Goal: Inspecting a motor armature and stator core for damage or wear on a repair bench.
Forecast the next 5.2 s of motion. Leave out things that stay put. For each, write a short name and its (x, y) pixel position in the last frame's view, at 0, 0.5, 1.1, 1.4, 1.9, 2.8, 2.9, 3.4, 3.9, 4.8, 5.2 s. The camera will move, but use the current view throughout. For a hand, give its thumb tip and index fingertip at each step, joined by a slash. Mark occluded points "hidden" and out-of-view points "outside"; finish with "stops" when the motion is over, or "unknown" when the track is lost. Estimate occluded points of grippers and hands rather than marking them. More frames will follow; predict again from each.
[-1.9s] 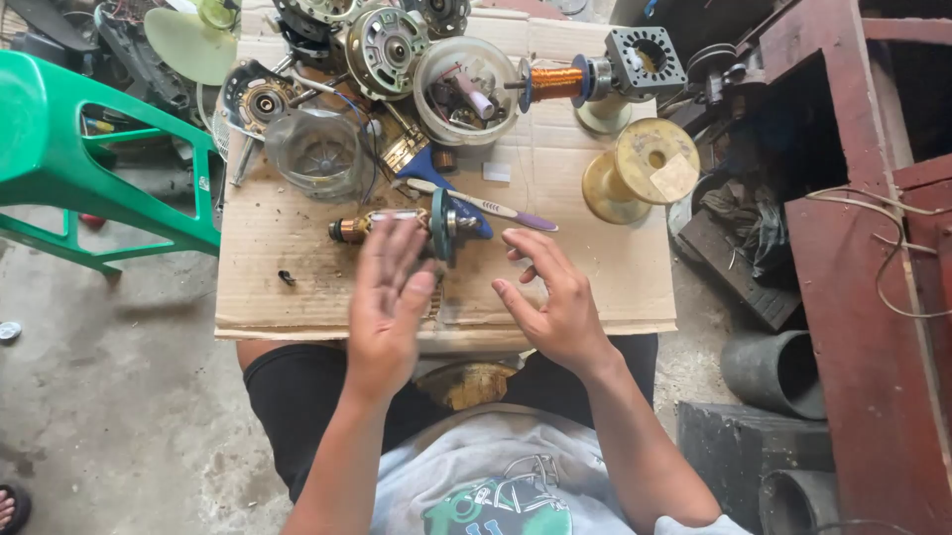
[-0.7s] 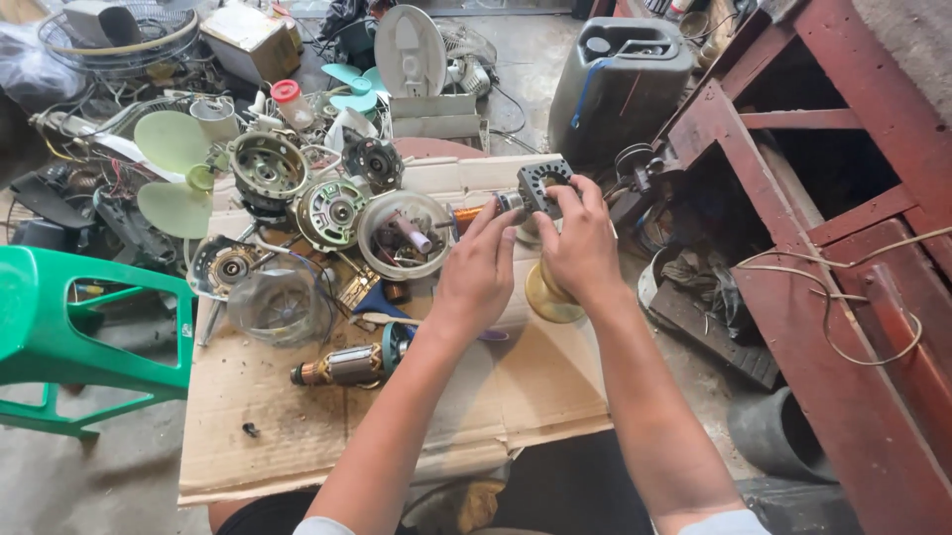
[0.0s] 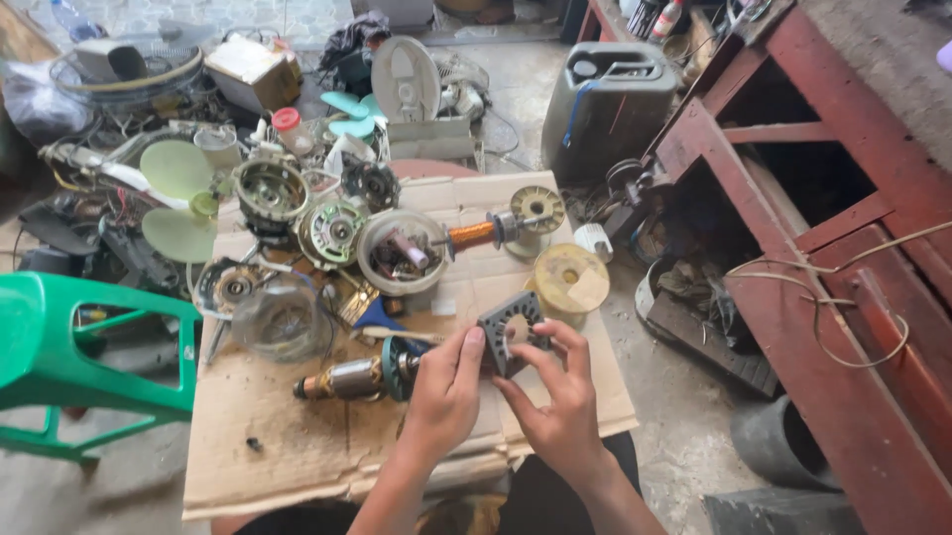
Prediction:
square grey stator core: (515, 331) (494, 364) (501, 377) (494, 381) stops
large yellow plastic spool: (567, 285) (567, 285) (567, 285) (567, 285) (543, 298) (560, 271) (558, 269) (596, 258) (551, 255) (551, 264) (551, 264)
copper wire coil with blue flanges: (473, 235) (473, 235) (473, 235) (473, 235) (473, 235) (486, 232) (486, 240) (482, 249) (484, 254) (477, 261) (477, 261)
left hand: (479, 330)/(510, 339) (427, 415)/(468, 413) (338, 444)/(375, 457) (358, 423)/(377, 463) (397, 397)/(384, 436) (472, 248)/(473, 238) (461, 253)/(470, 246) (462, 261)/(464, 260) (472, 271)/(472, 250) (434, 500)/(471, 518) outside
right hand: (502, 377)/(512, 352) (483, 412)/(491, 382) (481, 419)/(492, 395) (477, 421)/(489, 393) (502, 313)/(511, 284) (553, 294)/(586, 236) (556, 290)/(577, 234) (579, 275)/(590, 221) (548, 280)/(533, 218) (457, 526)/(455, 488) (470, 440)/(480, 385)

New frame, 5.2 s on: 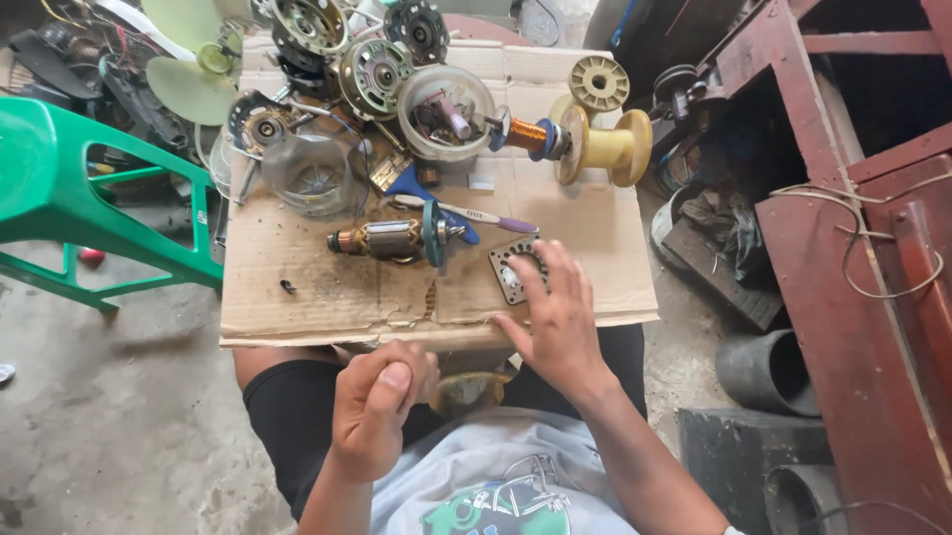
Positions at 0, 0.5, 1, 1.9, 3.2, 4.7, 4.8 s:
square grey stator core: (522, 270) (568, 241) (569, 243) (569, 243) (569, 243) (413, 267) (418, 269)
small white insulation scrap: (509, 276) (509, 276) (509, 276) hidden (548, 279) (542, 307) (542, 307)
left hand: (402, 364)/(403, 409) (420, 396)/(418, 435) (459, 333)/(486, 348) (471, 338)/(497, 331) (496, 314)/(504, 301) (410, 282)/(416, 259) (414, 281)/(422, 259)
right hand: (494, 315)/(512, 262) (555, 264)/(571, 232) (493, 372)/(478, 350) (467, 395)/(464, 375) (554, 262)/(594, 289) (607, 197)/(560, 213) (599, 199)/(573, 172)

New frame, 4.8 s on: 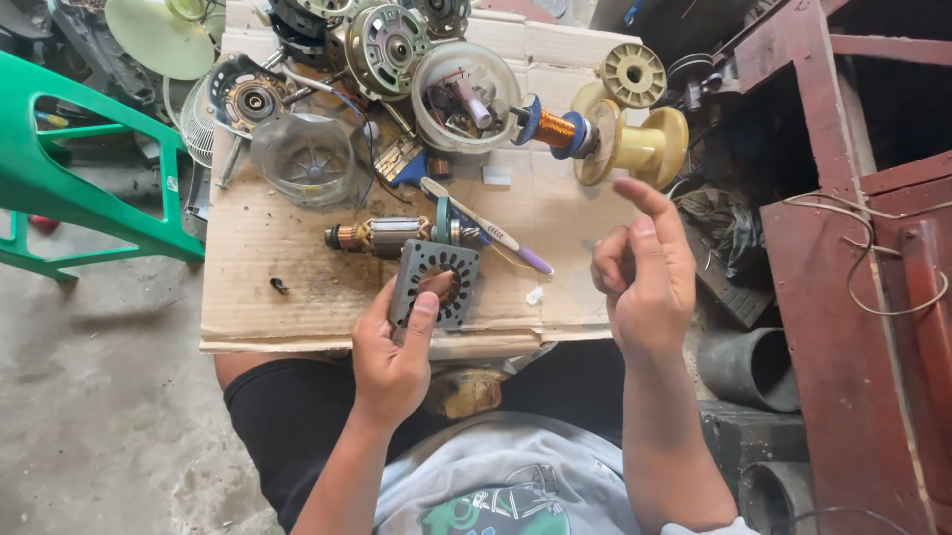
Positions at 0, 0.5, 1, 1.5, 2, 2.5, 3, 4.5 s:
square grey stator core: (436, 285) (451, 291) (491, 313) (494, 337) (489, 340) (487, 348) (488, 358) (500, 361)
left hand: (430, 298)/(437, 270) (442, 299)/(454, 271) (479, 329)/(492, 300) (474, 349)/(480, 322) (468, 352)/(480, 319) (477, 355)/(473, 340) (487, 360)/(476, 343) (501, 382)/(494, 344)
right hand: (643, 219)/(615, 185) (637, 255)/(581, 228) (609, 324)/(569, 310) (634, 332)/(577, 304) (604, 332)/(589, 324) (558, 362)/(543, 352) (572, 354)/(578, 351) (533, 355)/(541, 365)

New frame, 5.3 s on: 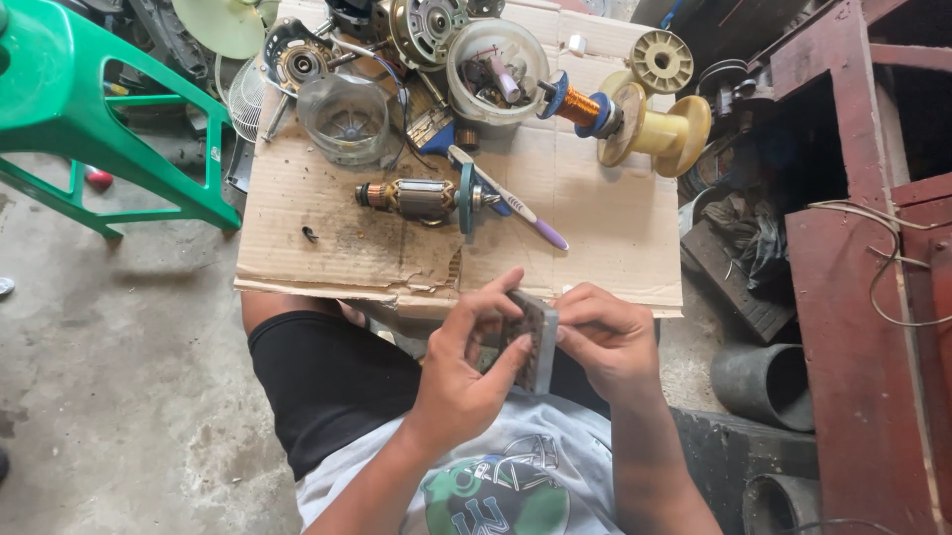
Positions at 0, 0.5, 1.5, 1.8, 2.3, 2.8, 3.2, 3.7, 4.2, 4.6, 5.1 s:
square grey stator core: (533, 342) (527, 343) (532, 328) (533, 332) (528, 329) (520, 321) (516, 313) (515, 311) (510, 309) (516, 325) (511, 317)
left hand: (528, 340)/(516, 316) (505, 319)/(532, 276) (511, 300)/(528, 288) (508, 303)/(524, 295) (503, 299)/(525, 295) (496, 295)/(512, 291) (493, 289)/(506, 286) (488, 288)/(501, 286) (483, 280)/(499, 278) (493, 288)/(512, 291) (485, 287)/(499, 283)
right hand: (553, 332)/(552, 322) (545, 323)/(540, 313) (533, 314)/(537, 304) (522, 318)/(527, 310) (519, 316)/(529, 301) (506, 310)/(514, 309) (514, 321)/(504, 329) (519, 300)/(504, 298) (526, 305)/(517, 281) (534, 291)/(528, 282) (547, 288)/(532, 272)

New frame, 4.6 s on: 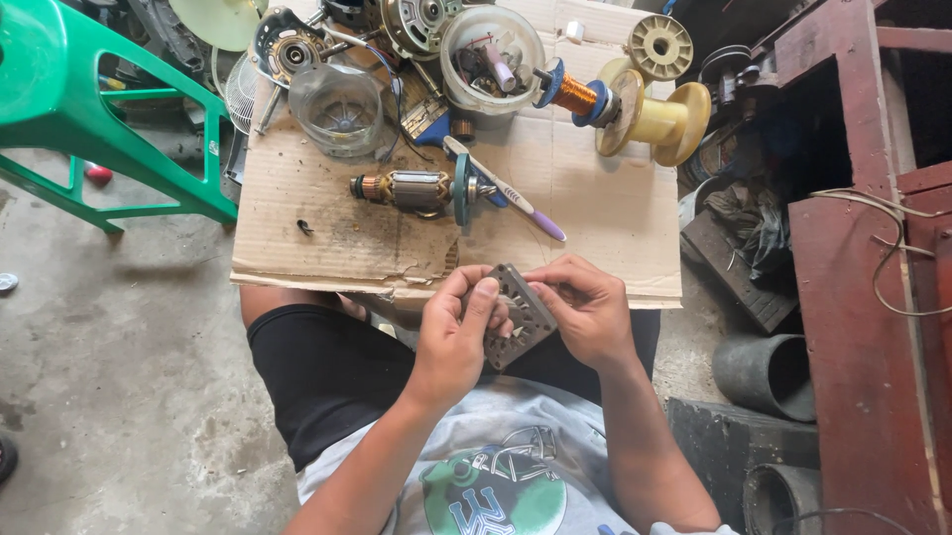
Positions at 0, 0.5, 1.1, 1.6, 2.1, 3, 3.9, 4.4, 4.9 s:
square grey stator core: (512, 317) (507, 309) (534, 298) (516, 290) (503, 296) (521, 302) (513, 246) (513, 253) (517, 253)
left hand: (488, 280)/(508, 283) (480, 279)/(494, 275) (488, 293)/(480, 259) (487, 309)/(464, 265) (475, 298)/(468, 261) (490, 305)/(485, 274) (489, 256)/(487, 220) (494, 262)/(491, 225) (488, 258)/(494, 229)
right hand: (530, 283)/(523, 274) (543, 280)/(527, 264) (545, 289)/(540, 273) (500, 323)/(499, 315) (507, 309)/(501, 295) (513, 292)/(520, 294) (503, 235)/(512, 235) (503, 255)/(510, 253) (506, 256)/(510, 255)

